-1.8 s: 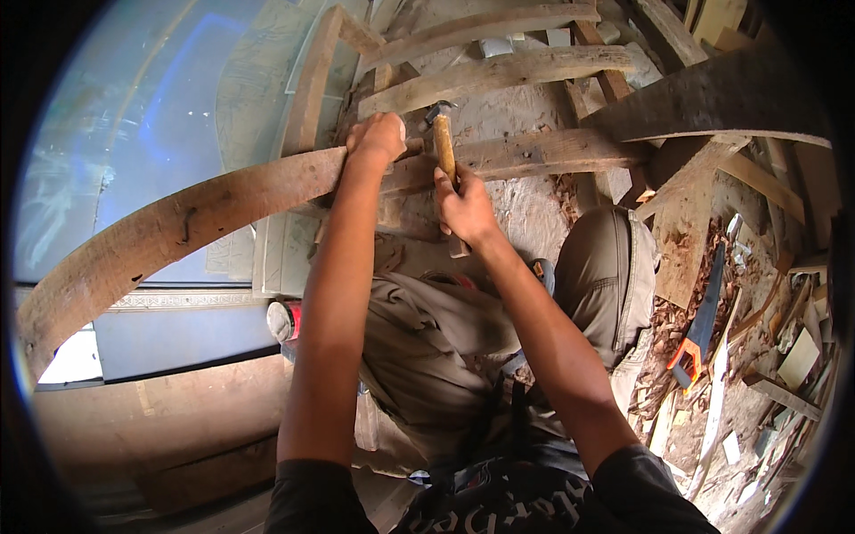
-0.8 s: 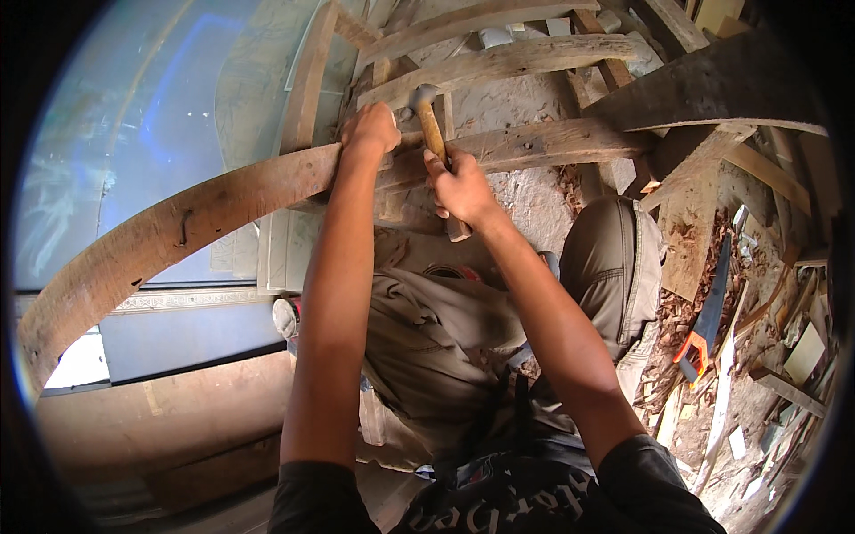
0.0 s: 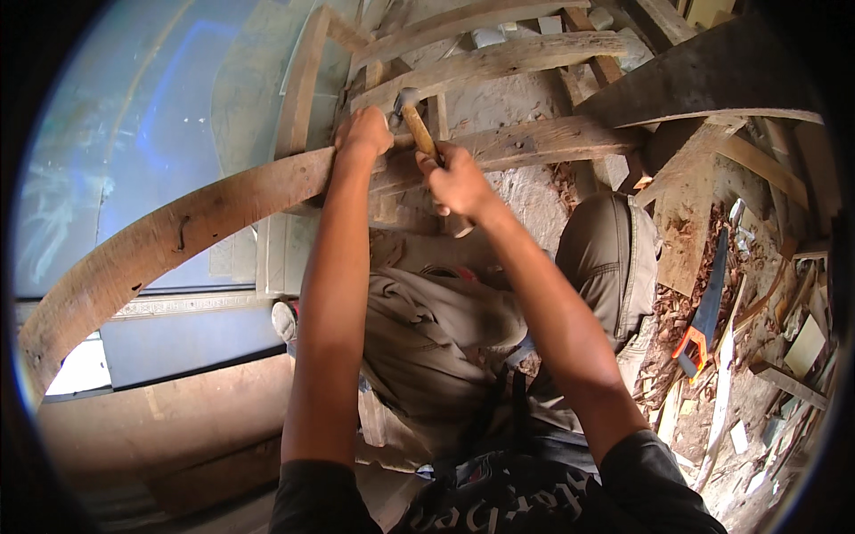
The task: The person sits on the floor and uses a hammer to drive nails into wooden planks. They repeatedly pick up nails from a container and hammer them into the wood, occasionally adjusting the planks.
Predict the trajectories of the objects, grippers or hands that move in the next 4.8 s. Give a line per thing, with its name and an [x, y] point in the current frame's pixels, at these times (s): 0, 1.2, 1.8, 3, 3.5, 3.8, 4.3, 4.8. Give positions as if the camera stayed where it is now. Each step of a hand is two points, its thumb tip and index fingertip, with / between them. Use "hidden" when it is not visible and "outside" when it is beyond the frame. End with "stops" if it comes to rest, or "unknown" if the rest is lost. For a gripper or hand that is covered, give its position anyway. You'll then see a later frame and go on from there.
claw hammer with wooden handle: [421, 136] [434, 109] [421, 128] [424, 138] [428, 126] [434, 119] [424, 136] [428, 123]
right hand: [420, 157]/[426, 165] [428, 132]/[442, 141] [422, 147]/[435, 155] [427, 152]/[440, 161] [429, 144]/[441, 153] [431, 137]/[446, 145] [422, 153]/[438, 155] [427, 142]/[437, 149]

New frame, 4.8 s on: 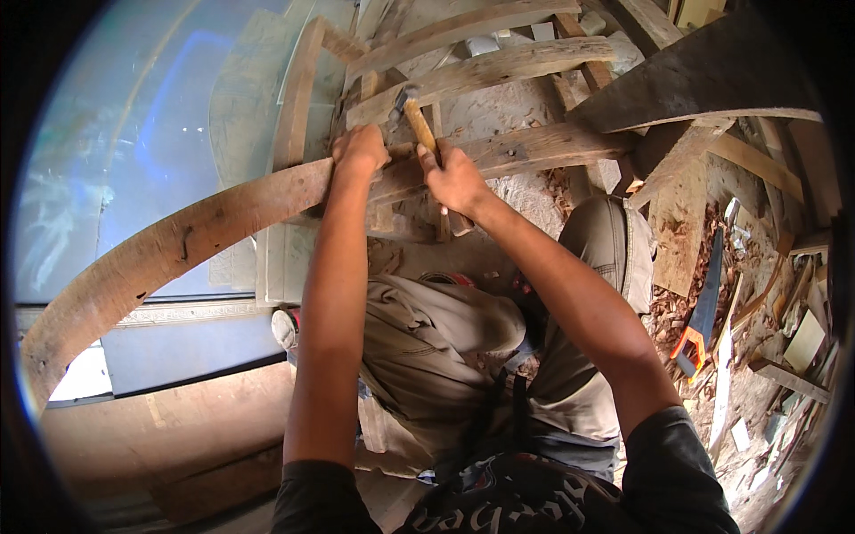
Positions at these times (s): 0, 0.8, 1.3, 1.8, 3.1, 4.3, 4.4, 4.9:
claw hammer with wooden handle: [422, 132] [419, 140] [451, 108] [423, 144] [429, 130] [426, 150] [444, 119] [426, 161]
left hand: [385, 159]/[372, 146] [381, 167]/[372, 160] [235, 205]/[247, 171] [239, 208]/[251, 173] [244, 206]/[255, 171] [245, 205]/[254, 172] stops
right hand: [421, 151]/[432, 158] [424, 148]/[434, 165] [440, 122]/[437, 136] [426, 154]/[432, 167] [428, 142]/[435, 161] [425, 161]/[431, 181] [434, 139]/[436, 159] [424, 164]/[431, 184]

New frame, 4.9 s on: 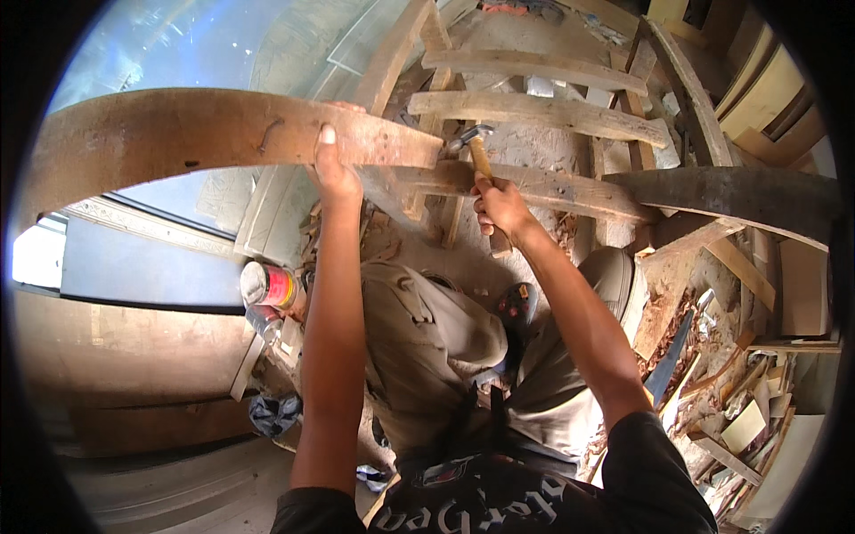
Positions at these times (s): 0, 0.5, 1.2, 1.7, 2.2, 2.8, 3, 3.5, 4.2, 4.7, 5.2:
claw hammer with wooden handle: [482, 164] [498, 154] [507, 154] [470, 175] [472, 163] [504, 171] [528, 177] [541, 204] [557, 236] [586, 245] [581, 250]
left hand: [325, 124]/[336, 99] [331, 122]/[341, 97] [334, 125]/[342, 99] [329, 126]/[338, 100] [331, 124]/[341, 98] [326, 122]/[335, 100] [343, 112]/[338, 98] [342, 117]/[332, 102] [439, 121]/[412, 108] [432, 164]/[413, 147] [427, 158]/[413, 145]
right hand: [480, 167]/[477, 186] [500, 152]/[495, 171] [478, 169]/[471, 186] [470, 174]/[471, 190] [472, 169]/[477, 186] [491, 183]/[499, 203] [511, 191]/[518, 212] [528, 222]/[540, 240] [540, 261]/[549, 278] [567, 267]/[571, 286] [563, 271]/[569, 293]

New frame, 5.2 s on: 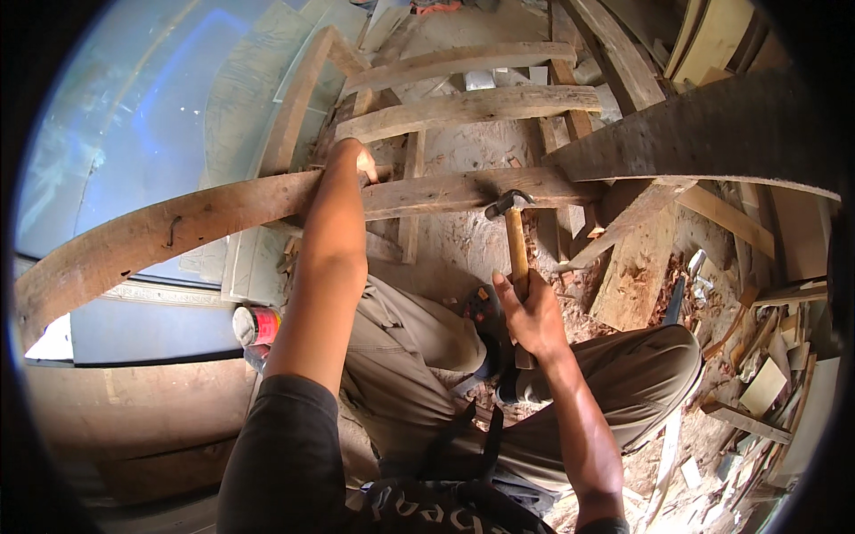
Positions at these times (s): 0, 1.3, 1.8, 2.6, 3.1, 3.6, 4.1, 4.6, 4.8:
claw hammer with wooden handle: [517, 251] [518, 254] [517, 254] [518, 254] [515, 256] [514, 256] [509, 258] [515, 260] [496, 260]
left hand: [372, 185]/[360, 174] [384, 182]/[362, 171] [380, 178]/[359, 161] [381, 178]/[358, 161] [389, 178]/[365, 164] [368, 181]/[351, 164] [376, 176]/[360, 163] [407, 171]/[407, 169] [431, 256]/[426, 254]
right hand: [497, 278]/[514, 297] [496, 278]/[512, 297] [497, 278]/[511, 299] [498, 279]/[511, 298] [496, 280]/[509, 299] [495, 280]/[509, 296] [488, 282]/[504, 298] [495, 284]/[510, 300] [480, 288]/[496, 300]

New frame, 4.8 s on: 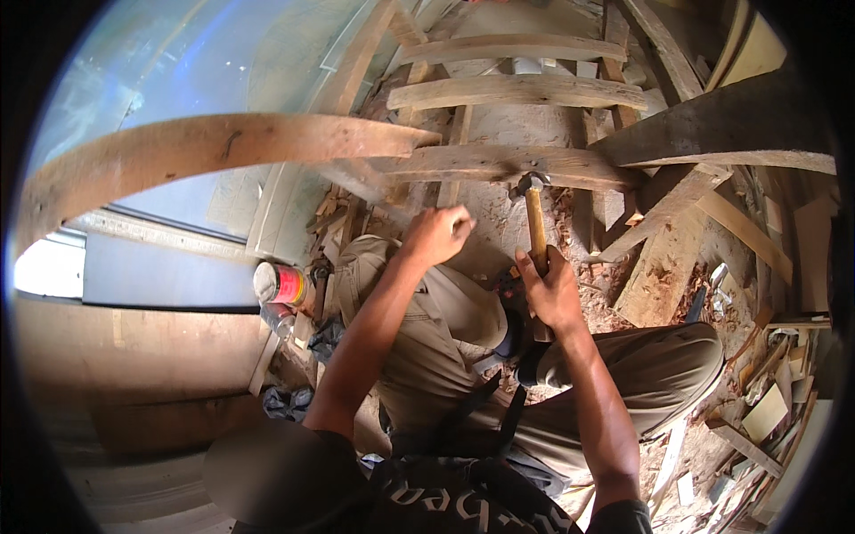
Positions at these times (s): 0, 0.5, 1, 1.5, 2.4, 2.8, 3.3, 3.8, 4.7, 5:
claw hammer with wooden handle: [537, 230] [457, 255] [502, 257] [506, 271] [513, 276] [509, 277] [509, 278] [511, 276] [505, 281] [512, 279]
left hand: [471, 221]/[466, 218] [405, 261]/[394, 255] [426, 277]/[425, 277] [443, 285]/[443, 285] [445, 287]/[445, 286] [446, 285]/[445, 284] [445, 284]/[444, 283] [444, 284]/[443, 283] [448, 284]/[443, 284] [455, 288]/[450, 286]
right hand: [519, 254]/[532, 270] [452, 264]/[473, 276] [504, 277]/[518, 277] [507, 291]/[524, 295] [516, 299]/[531, 301] [513, 301]/[528, 304] [510, 300]/[529, 303] [511, 299]/[528, 301] [507, 301]/[524, 307] [513, 301]/[530, 302]

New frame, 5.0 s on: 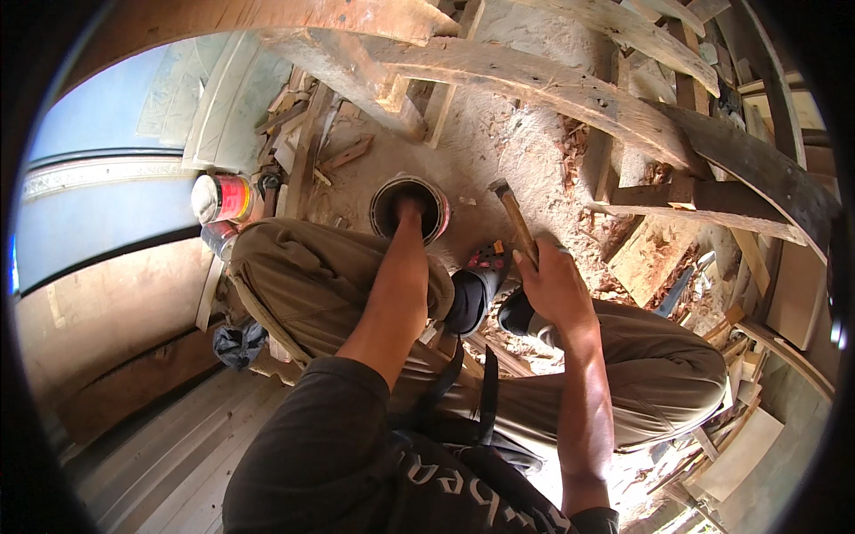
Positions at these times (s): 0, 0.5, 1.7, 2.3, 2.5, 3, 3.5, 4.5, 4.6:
claw hammer with wooden handle: [520, 224] [526, 225] [507, 220] [512, 205] [515, 213] [535, 230] [552, 248] [585, 240] [597, 242]
small metal nail: hidden hidden hidden [417, 174] [421, 157] [398, 142] [418, 73] outside outside
left hand: [417, 199]/[410, 197] [430, 198]/[424, 197] [413, 207]/[412, 206] [413, 179]/[417, 173] [411, 172]/[420, 159] [390, 167]/[392, 138] outside outside [619, 7]/outside
right hand: [520, 254]/[537, 256] [529, 254]/[542, 256] [509, 249]/[526, 253] [510, 236]/[533, 237] [514, 242]/[538, 244] [535, 270]/[554, 263] [545, 300]/[554, 288] [571, 287]/[577, 295] [577, 288]/[584, 294]

